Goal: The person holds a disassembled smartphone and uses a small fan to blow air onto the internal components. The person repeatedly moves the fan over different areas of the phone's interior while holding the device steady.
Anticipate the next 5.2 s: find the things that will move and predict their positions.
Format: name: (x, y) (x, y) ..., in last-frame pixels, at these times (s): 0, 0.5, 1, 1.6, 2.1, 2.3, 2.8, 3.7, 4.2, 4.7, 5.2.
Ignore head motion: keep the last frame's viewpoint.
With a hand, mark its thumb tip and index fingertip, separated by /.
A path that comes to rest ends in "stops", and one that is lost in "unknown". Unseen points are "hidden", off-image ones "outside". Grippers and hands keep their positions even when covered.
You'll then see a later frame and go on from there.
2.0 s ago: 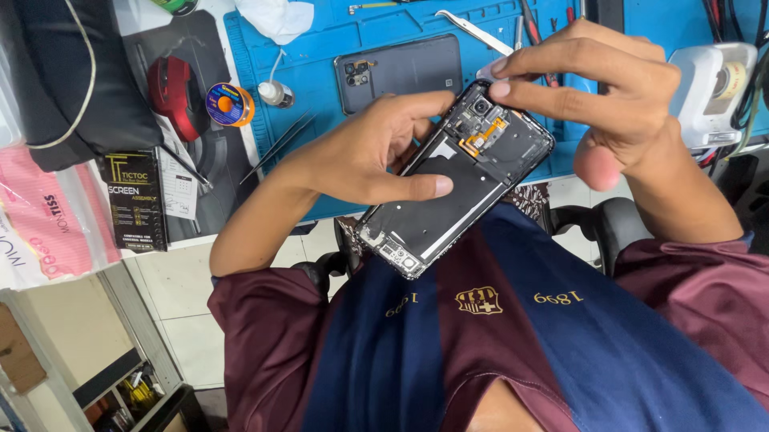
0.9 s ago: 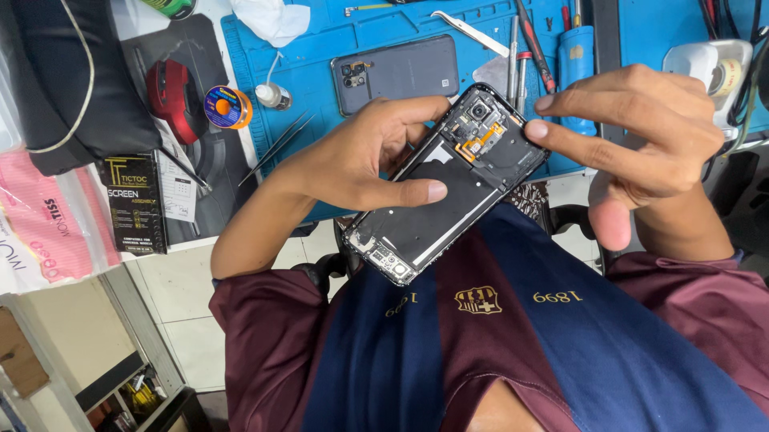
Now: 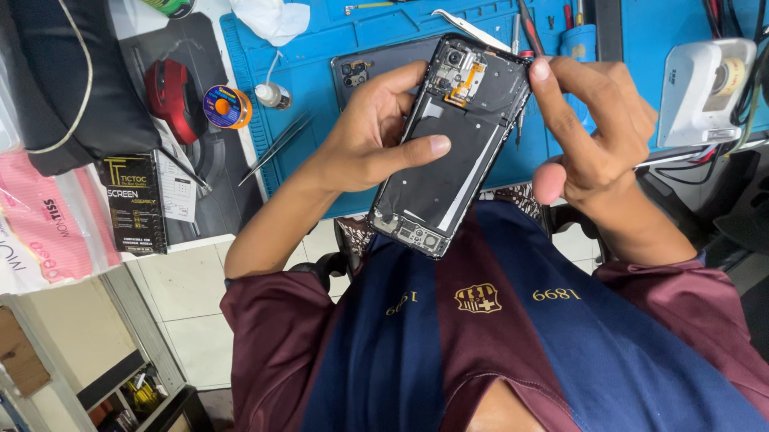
disassembled black smartphone: (451, 145) (452, 117) (446, 99) (449, 116) (451, 125) (452, 125) (450, 116) (442, 95) (439, 87) (432, 76) (425, 69)
left hand: (443, 147)/(463, 81) (442, 118)/(455, 54) (437, 100)/(443, 43) (437, 116)/(448, 59) (440, 126)/(454, 51) (440, 126)/(453, 50) (438, 114)/(450, 51) (436, 97)/(439, 39) (431, 90)/(438, 33) (427, 78)/(432, 29) (421, 70)/(424, 23)
right hand: (523, 191)/(530, 67) (503, 226)/(494, 105) (502, 251)/(481, 131) (530, 219)/(494, 99) (540, 172)/(520, 55) (534, 165)/(520, 42) (499, 186)/(505, 73) (534, 231)/(490, 116) (530, 241)/(475, 131) (535, 253)/(475, 148) (539, 261)/(479, 162)

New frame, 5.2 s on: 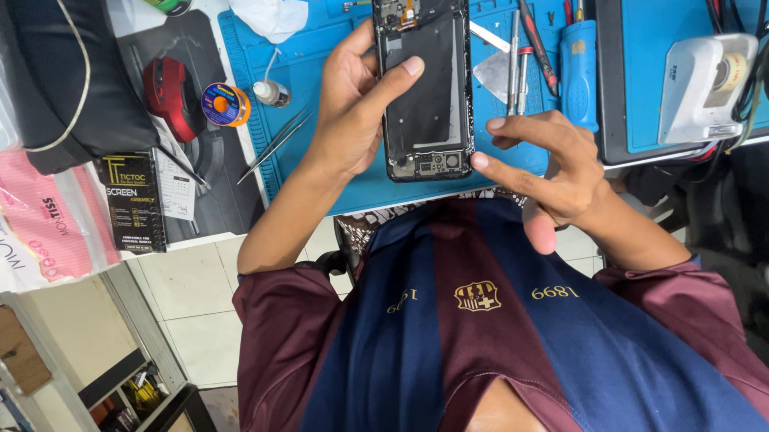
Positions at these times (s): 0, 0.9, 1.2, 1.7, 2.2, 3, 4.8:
disassembled black smartphone: (423, 66) (402, 57) (399, 55) (397, 53) (396, 48) (395, 50) (455, 140)
left hand: (419, 67)/(421, 18) (386, 51)/(377, 22) (398, 59)/(384, 28) (398, 59)/(374, 32) (396, 57)/(370, 27) (395, 57)/(368, 25) (446, 160)/(459, 104)
right hand: (539, 259)/(478, 160) (483, 172)/(494, 84) (469, 154)/(489, 78) (458, 170)/(482, 88) (444, 191)/(461, 111) (466, 196)/(461, 116) (547, 148)/outside

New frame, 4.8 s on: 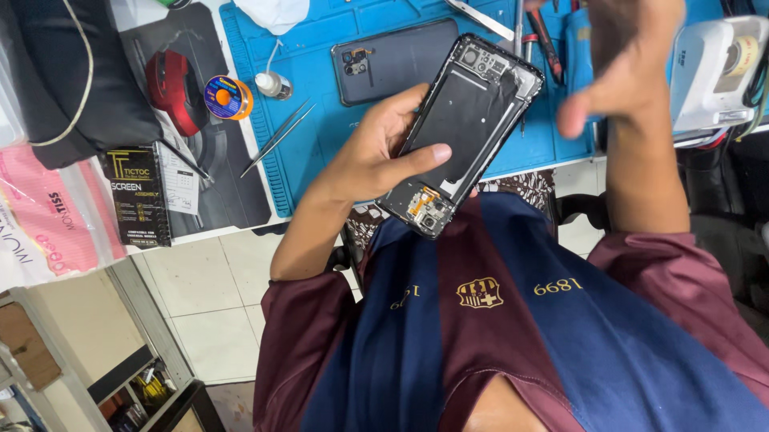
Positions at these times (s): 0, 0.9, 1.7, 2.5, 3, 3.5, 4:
disassembled black smartphone: (460, 134) (459, 129) (463, 100) (452, 84) (459, 103) (461, 106) (458, 101)
left hand: (450, 155)/(464, 98) (448, 147)/(461, 86) (452, 120)/(460, 56) (447, 95)/(451, 32) (450, 117)/(461, 53) stops
right hand: (554, 142)/outside (506, 198)/(598, 58) (507, 225)/(593, 102) (508, 259)/(576, 153) (528, 225)/(615, 114) (530, 219)/(632, 94) (530, 274)/(587, 169)

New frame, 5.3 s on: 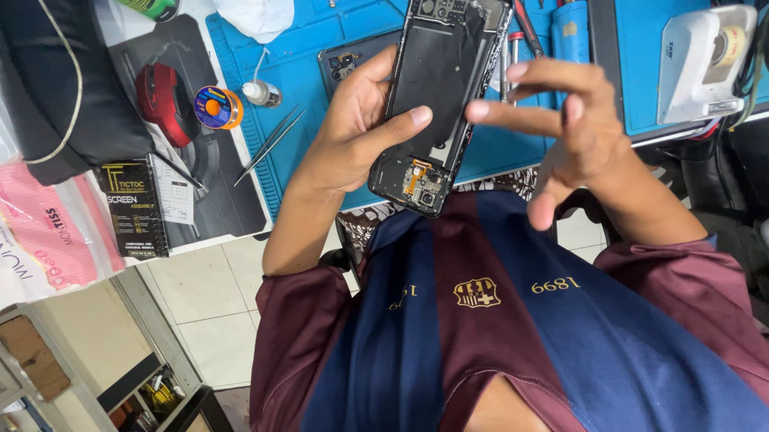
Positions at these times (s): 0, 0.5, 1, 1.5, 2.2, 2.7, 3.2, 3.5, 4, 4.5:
disassembled black smartphone: (441, 98) (430, 89) (429, 74) (412, 53) (271, 94) (55, 179) (65, 160) (60, 155) (89, 134) (349, 70)
left hand: (429, 116)/(440, 49) (422, 99)/(430, 36) (426, 88)/(424, 38) (413, 67)/(408, 26) (257, 93)/(232, 62) (44, 202)/(41, 166) (51, 203)/(43, 176) (34, 226)/(22, 168) (42, 234)/(70, 137) (272, 93)/(325, 48)
right hand: (529, 231)/(578, 97) (514, 232)/(545, 111) (490, 224)/(521, 120) (491, 247)/(522, 149) (423, 137)/(442, 56) (308, 155)/(252, 82) (306, 154)/(257, 86) (300, 146)/(250, 72) (357, 100)/(342, 27) (668, 81)/outside

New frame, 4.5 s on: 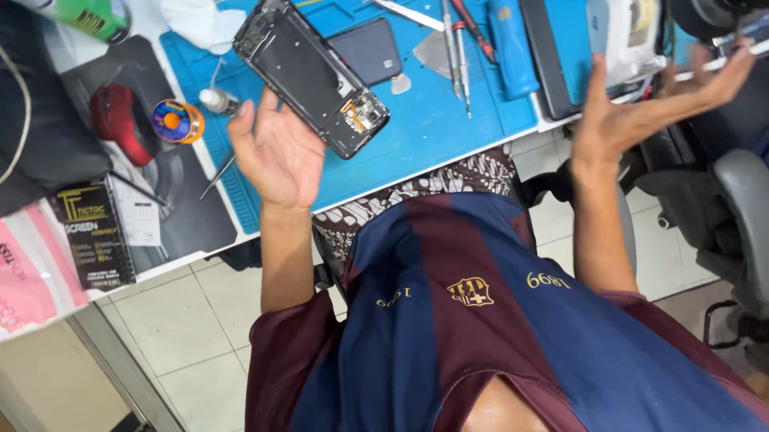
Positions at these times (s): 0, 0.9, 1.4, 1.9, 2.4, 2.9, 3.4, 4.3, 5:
disassembled black smartphone: (310, 78) (364, 65) (358, 73) (348, 81) (367, 97) (368, 99) (371, 99) (373, 94) (371, 92)
left hand: (239, 105)/(285, 61) (298, 75)/(348, 38) (313, 96)/(337, 48) (364, 101)/(330, 48) (374, 114)/(350, 56) (373, 114)/(340, 40) (377, 114)/(346, 44) (375, 109)/(342, 45) (375, 106)/(349, 42)

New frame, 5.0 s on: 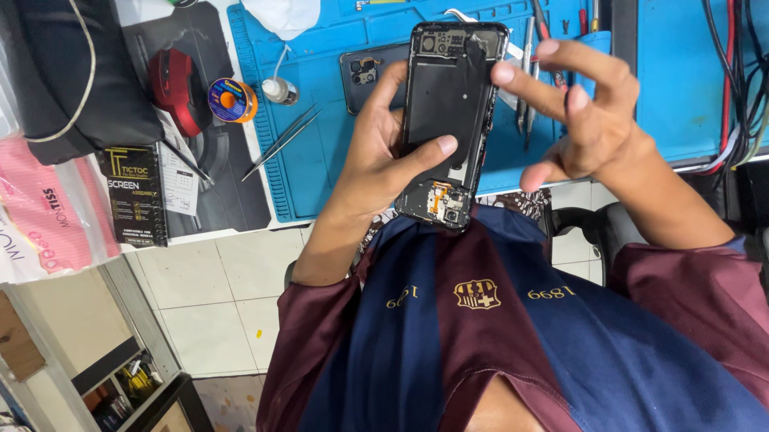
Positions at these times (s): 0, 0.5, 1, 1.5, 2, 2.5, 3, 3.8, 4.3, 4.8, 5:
disassembled black smartphone: (449, 126) (445, 110) (458, 110) (466, 121) (440, 93) (407, 68) (374, 55) (341, 57) (334, 70) (320, 80) (333, 81)
left hand: (453, 144)/(437, 67) (454, 126)/(436, 52) (468, 127)/(453, 52) (469, 139)/(456, 58) (449, 107)/(429, 39) (418, 74)/(374, 30) (381, 58)/(344, 24) (353, 61)/(330, 29) (344, 79)/(313, 51) (330, 97)/(294, 54) (342, 94)/(304, 48)
right hand: (511, 184)/(566, 81) (510, 251)/(540, 173) (512, 266)/(544, 198) (517, 194)/(569, 109) (497, 245)/(526, 169) (478, 216)/(517, 129) (449, 170)/(507, 85) (410, 165)/(459, 84) (396, 200)/(438, 116) (403, 243)/(420, 167) (420, 231)/(452, 165)

